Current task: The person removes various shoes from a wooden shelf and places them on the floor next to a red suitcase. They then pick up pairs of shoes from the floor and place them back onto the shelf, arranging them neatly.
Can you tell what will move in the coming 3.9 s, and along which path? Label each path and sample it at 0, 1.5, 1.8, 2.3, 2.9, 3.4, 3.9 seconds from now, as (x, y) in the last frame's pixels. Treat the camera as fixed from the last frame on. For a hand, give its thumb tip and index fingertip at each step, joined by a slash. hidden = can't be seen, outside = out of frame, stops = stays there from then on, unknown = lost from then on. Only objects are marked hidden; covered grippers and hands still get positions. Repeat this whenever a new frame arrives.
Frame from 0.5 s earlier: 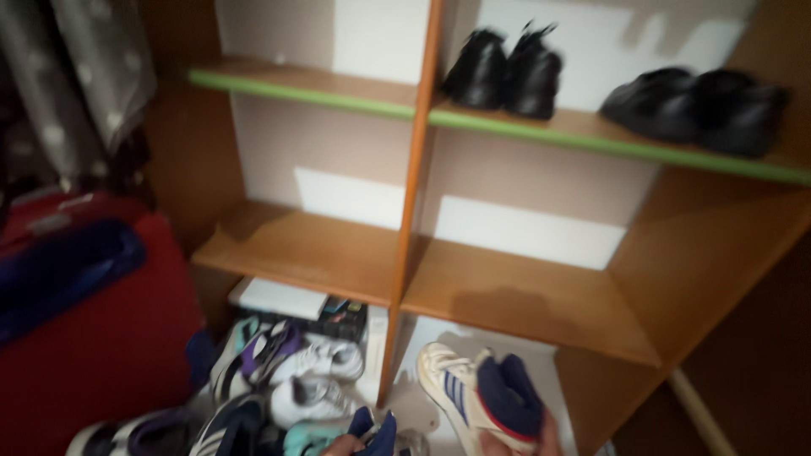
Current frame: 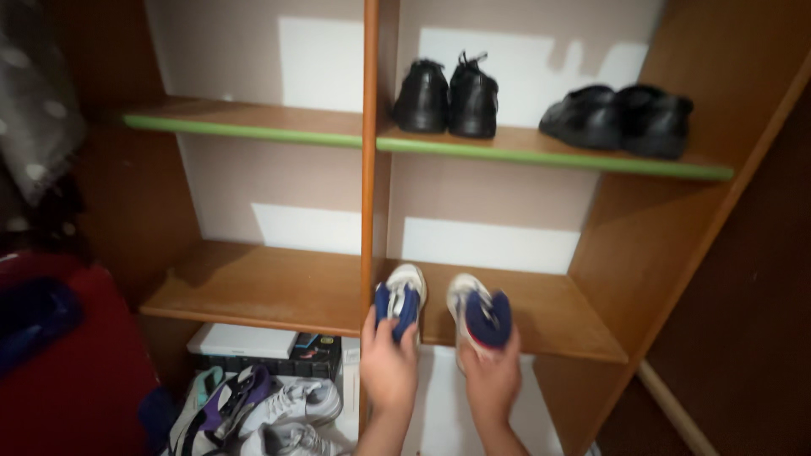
cream and navy Adidas sneaker: (400, 301) (401, 278) (395, 287) stops
cream and navy Adidas sneaker: (478, 317) (440, 283) (438, 291) stops
left hand: (411, 326)/(395, 322) (411, 306)/(382, 280) (397, 360)/(382, 321) outside outside outside outside
right hand: (464, 340)/(505, 319) (431, 316)/(465, 285) (433, 348)/(464, 318) outside outside outside outside

